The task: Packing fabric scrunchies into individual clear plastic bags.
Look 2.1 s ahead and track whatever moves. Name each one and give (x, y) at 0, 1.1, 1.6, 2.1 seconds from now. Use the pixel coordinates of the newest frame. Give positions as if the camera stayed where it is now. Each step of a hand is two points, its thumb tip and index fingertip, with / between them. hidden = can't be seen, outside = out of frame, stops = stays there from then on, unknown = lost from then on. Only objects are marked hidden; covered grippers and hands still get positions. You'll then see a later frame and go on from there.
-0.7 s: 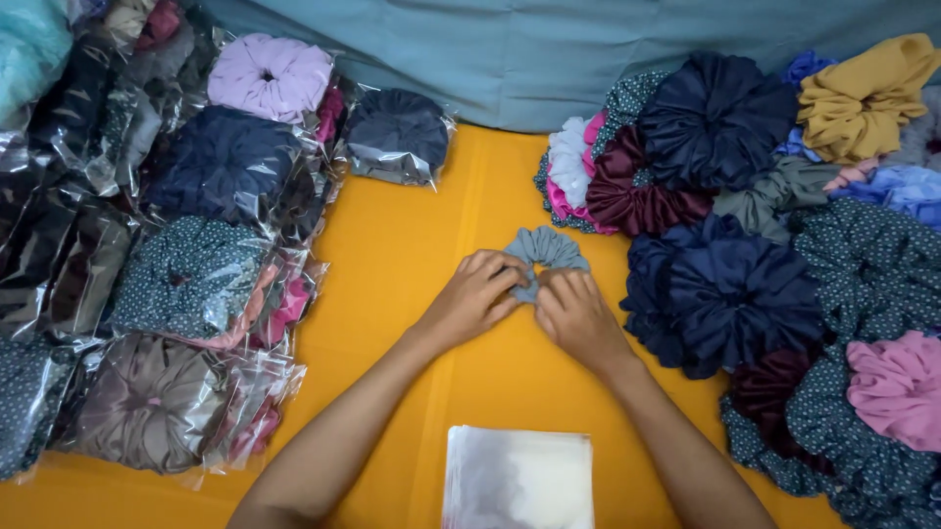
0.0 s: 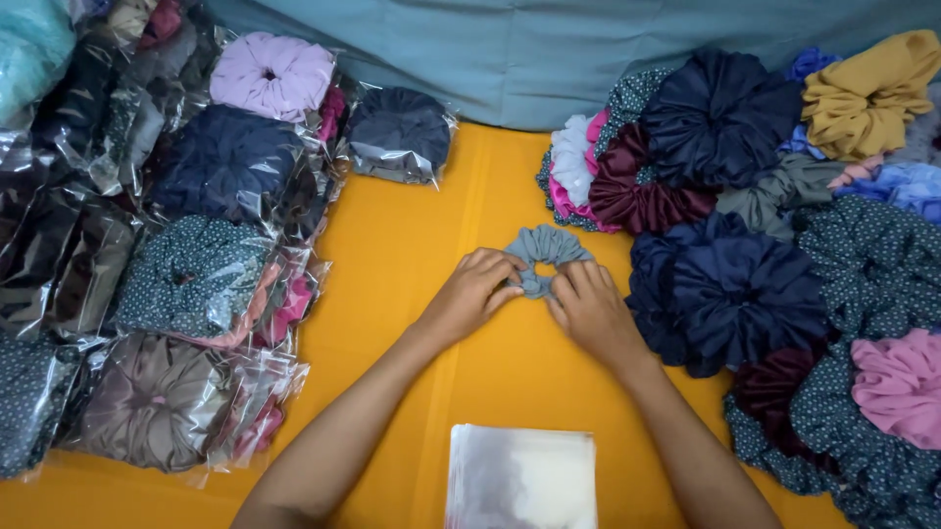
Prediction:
left hand: (524, 292)/(516, 285) (511, 294)/(523, 273) (516, 295)/(528, 270) (510, 294)/(519, 271)
right hand: (547, 297)/(560, 292) (556, 293)/(550, 295) (548, 298)/(556, 306) (529, 316)/(533, 286)

